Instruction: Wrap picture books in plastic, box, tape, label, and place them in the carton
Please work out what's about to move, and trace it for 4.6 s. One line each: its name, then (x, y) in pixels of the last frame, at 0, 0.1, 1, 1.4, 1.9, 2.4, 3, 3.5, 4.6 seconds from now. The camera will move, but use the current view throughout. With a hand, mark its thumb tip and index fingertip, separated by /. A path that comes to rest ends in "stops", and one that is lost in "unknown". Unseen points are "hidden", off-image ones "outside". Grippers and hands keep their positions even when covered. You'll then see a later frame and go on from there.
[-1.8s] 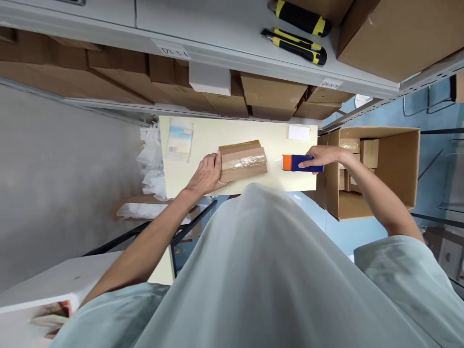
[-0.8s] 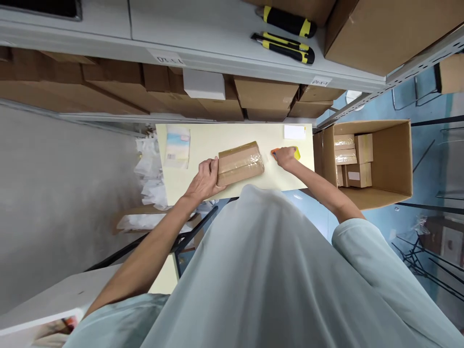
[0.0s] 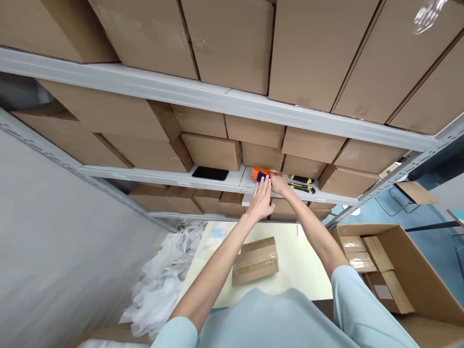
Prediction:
small brown cardboard box: (255, 261) (255, 261) (262, 255) (263, 251) (265, 251) (267, 249) (269, 260) (276, 255) (269, 263)
left hand: (272, 204)/(271, 178) (271, 207)/(270, 182) (250, 266)/(246, 263) (251, 257)/(246, 253) (243, 277)/(246, 269) unknown
right hand: (269, 182)/(269, 178) (269, 181)/(270, 176) (278, 255)/(282, 247) (281, 248)/(280, 248) (288, 270)/(283, 269) (288, 248)/(283, 254) (284, 260)/(291, 255) (296, 253)/(299, 248) (286, 261)/(283, 244)

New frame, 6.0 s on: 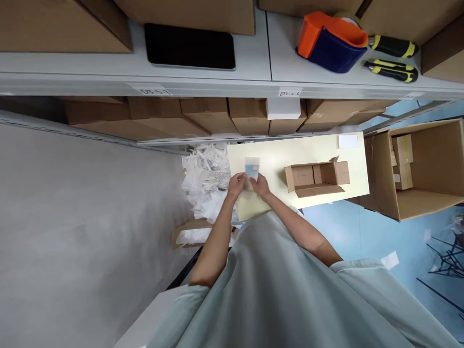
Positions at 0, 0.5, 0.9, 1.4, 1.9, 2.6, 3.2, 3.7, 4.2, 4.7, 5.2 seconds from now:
small brown cardboard box: (316, 178) (316, 178) (316, 178) (316, 178) (319, 175) (322, 173) (317, 174) (313, 170) (324, 176) (357, 198) (357, 198)
orange and blue tape dispenser: (333, 42) (333, 42) (333, 42) (333, 42) (333, 42) (333, 42) (333, 42) (333, 42) (333, 42) (330, 35) (330, 118)
plastic-wrapped picture book: (252, 173) (296, 178) (317, 172) (304, 178) (316, 172) (316, 172) hidden hidden hidden hidden hidden
left hand: (246, 173)/(247, 175) (297, 186)/(291, 180) (321, 177)/(312, 169) (299, 182)/(295, 174) unknown
right hand: (252, 178)/(250, 176) (310, 187)/(300, 181) (335, 173)/(321, 171) (308, 174)/(307, 175) (335, 172)/(327, 163) (335, 162)/(327, 159) (334, 166)/(329, 162) (327, 161)/(326, 162) (334, 157)/(335, 163) (334, 58)/(336, 38) (342, 135)/(329, 125)

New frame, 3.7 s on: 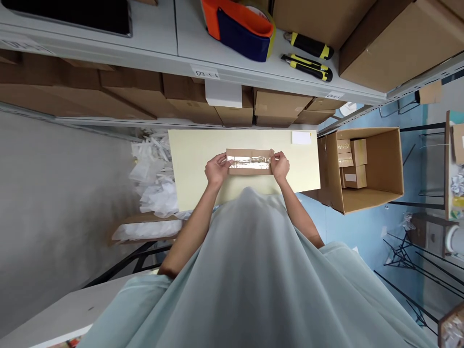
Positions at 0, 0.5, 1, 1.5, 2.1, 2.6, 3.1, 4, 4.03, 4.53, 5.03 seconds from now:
small brown cardboard box: (249, 162) (244, 166) (219, 177) (219, 177) (219, 177) (219, 177) (219, 177) (219, 177) (219, 177) (219, 177) (229, 144)
orange and blue tape dispenser: (239, 28) (239, 28) (237, 23) (245, 106) (239, 165) (241, 178) (245, 181) (261, 163) (261, 163) (258, 165) (260, 167)
right hand: (273, 156)/(273, 158) (270, 151)/(273, 156) (239, 45)/(242, 27) (231, 119)/(233, 111) (225, 180)/(228, 170) (238, 195)/(245, 189) (246, 195)/(252, 192) (253, 166)/(262, 167) (252, 166)/(262, 167) (246, 166)/(258, 168) (257, 169)/(268, 170)

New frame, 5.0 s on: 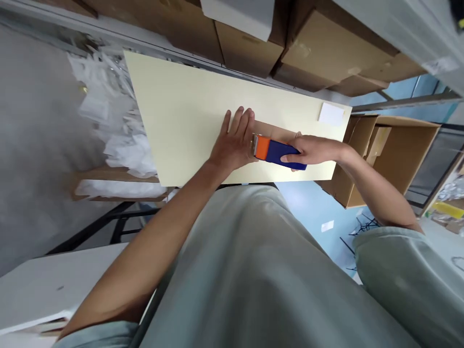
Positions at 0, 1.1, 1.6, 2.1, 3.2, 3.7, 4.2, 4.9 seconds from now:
small brown cardboard box: (270, 137) (275, 144) (289, 160) (289, 160) (289, 160) (273, 141) (267, 137) (256, 125)
orange and blue tape dispenser: (280, 153) (310, 147) (323, 160) (299, 177) outside outside stops
left hand: (264, 151)/(253, 113) (278, 165)/(259, 121) (306, 196)/(311, 170) (299, 230)/(300, 198) (288, 86)/(283, 53) (238, 142)/(235, 142) (256, 136)/(241, 130) (222, 148)/(222, 136)
right hand: (282, 163)/(294, 164) (304, 155)/(301, 156) (324, 178)/(319, 178) (291, 190)/(291, 191) unknown

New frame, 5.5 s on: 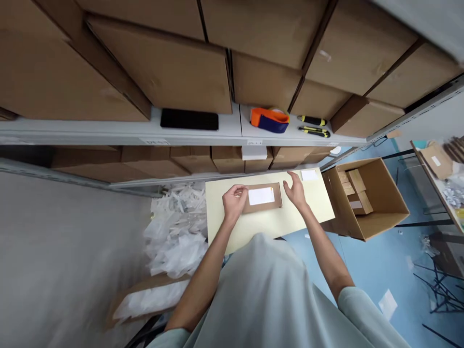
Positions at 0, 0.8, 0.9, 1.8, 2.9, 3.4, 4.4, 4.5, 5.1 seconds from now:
small brown cardboard box: (261, 197) (261, 197) (261, 197) (261, 197) (261, 197) (261, 197) (255, 194) (255, 194) (272, 189)
orange and blue tape dispenser: (270, 120) (267, 116) (269, 121) (304, 203) (311, 216) (304, 201) (301, 197) (301, 197) (298, 209)
left hand: (246, 188)/(246, 190) (251, 168)/(254, 169) (259, 174)/(263, 175) (296, 211)/(296, 214) (301, 221)/(302, 222) (272, 213)/(270, 215) unknown
right hand: (285, 182)/(285, 173) (268, 127)/(271, 121) (270, 132)/(273, 126) (307, 211)/(305, 205) (317, 221)/(320, 216) (306, 208)/(309, 203) (300, 205)/(301, 201) (300, 205)/(301, 202) (299, 216)/(302, 216)

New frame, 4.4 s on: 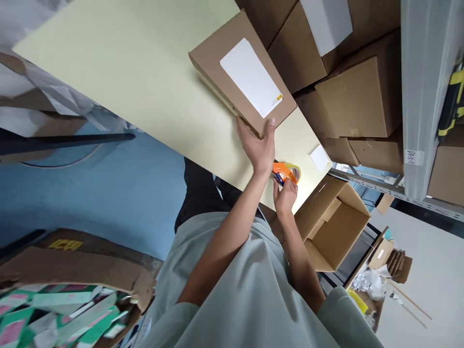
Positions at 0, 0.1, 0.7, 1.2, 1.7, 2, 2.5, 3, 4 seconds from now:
small brown cardboard box: (248, 73) (248, 71) (283, 111) (285, 113) (243, 123) (245, 126) (248, 128) (249, 136) (243, 132)
orange and blue tape dispenser: (286, 173) (285, 173) (267, 181) (299, 149) (237, 160) (235, 165) (287, 183) (281, 149) (282, 161)
right hand: (275, 179)/(280, 178) (275, 179)/(279, 178) (261, 188)/(263, 192) (291, 152)/(294, 155) (246, 170)/(238, 165) (245, 175)/(236, 171) (287, 190)/(285, 190) (286, 158)/(280, 153) (281, 170)/(281, 167)

